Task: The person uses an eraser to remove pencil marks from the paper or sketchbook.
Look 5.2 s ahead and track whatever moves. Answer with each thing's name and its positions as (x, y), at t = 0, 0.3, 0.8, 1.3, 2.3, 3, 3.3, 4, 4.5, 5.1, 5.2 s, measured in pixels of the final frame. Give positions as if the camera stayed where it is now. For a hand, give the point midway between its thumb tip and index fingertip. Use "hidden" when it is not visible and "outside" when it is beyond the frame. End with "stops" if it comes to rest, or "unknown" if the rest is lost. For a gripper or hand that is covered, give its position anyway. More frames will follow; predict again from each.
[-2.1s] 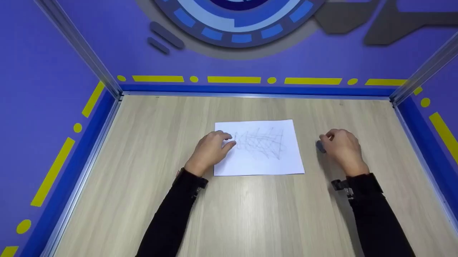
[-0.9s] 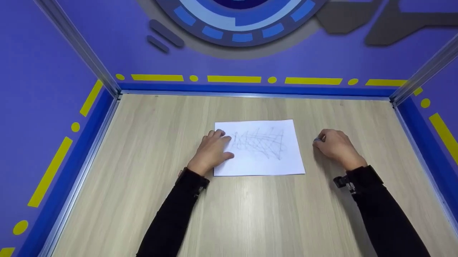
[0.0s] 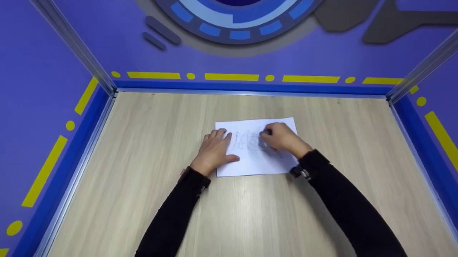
small blue-gray eraser: (265, 133) (244, 131) (232, 131) (253, 126) (255, 128) (244, 128) (270, 126) (275, 125) (236, 129) (271, 125) (278, 125)
right hand: (266, 140) (246, 137) (237, 136) (254, 134) (258, 135) (248, 135) (272, 134) (276, 131) (240, 135) (273, 133) (280, 133)

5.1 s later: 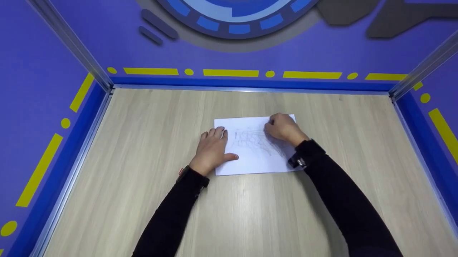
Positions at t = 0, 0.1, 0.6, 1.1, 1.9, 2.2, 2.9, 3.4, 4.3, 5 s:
small blue-gray eraser: (270, 123) (278, 123) (290, 123) (238, 126) (287, 123) (292, 123) (239, 126) (267, 122) (282, 121) (246, 124)
right hand: (273, 131) (280, 131) (290, 131) (242, 132) (288, 130) (294, 130) (242, 132) (270, 129) (283, 127) (248, 131)

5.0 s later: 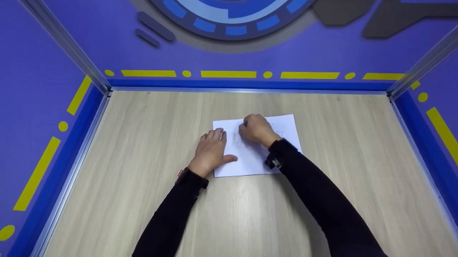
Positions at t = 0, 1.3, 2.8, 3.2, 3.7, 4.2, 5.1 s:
small blue-gray eraser: (244, 125) (258, 123) (290, 121) (256, 122) (266, 121) (289, 120) (240, 125)
right hand: (246, 132) (263, 129) (290, 128) (258, 129) (270, 128) (291, 128) (244, 131)

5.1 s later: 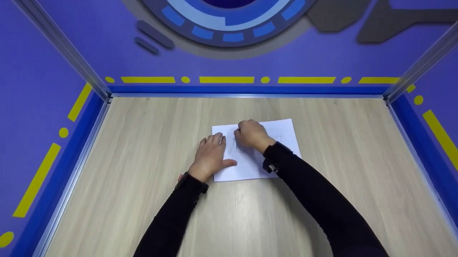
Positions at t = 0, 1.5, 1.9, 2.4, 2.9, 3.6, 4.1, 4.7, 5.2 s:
small blue-gray eraser: (238, 130) (273, 127) (236, 133) (249, 132) (292, 133) (243, 135) (240, 134) (291, 134) (276, 132)
right hand: (243, 135) (272, 134) (241, 141) (253, 140) (292, 140) (248, 142) (244, 142) (291, 141) (274, 140)

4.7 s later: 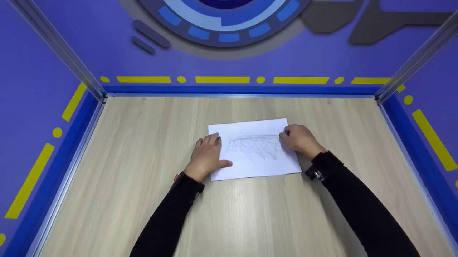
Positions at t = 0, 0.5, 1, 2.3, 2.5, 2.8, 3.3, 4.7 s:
small blue-gray eraser: (286, 133) (271, 131) (228, 136) (277, 131) (257, 134) (230, 134) (251, 133) (234, 134)
right hand: (287, 139) (269, 139) (233, 142) (278, 139) (258, 140) (235, 140) (254, 140) (240, 140)

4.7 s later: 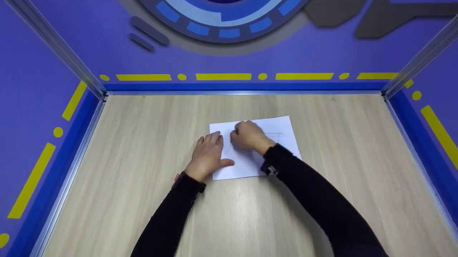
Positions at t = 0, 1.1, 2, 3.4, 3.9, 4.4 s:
small blue-gray eraser: (235, 132) (291, 130) (232, 132) (279, 128) (237, 134) (250, 132)
right hand: (241, 138) (294, 137) (238, 139) (279, 136) (241, 141) (255, 140)

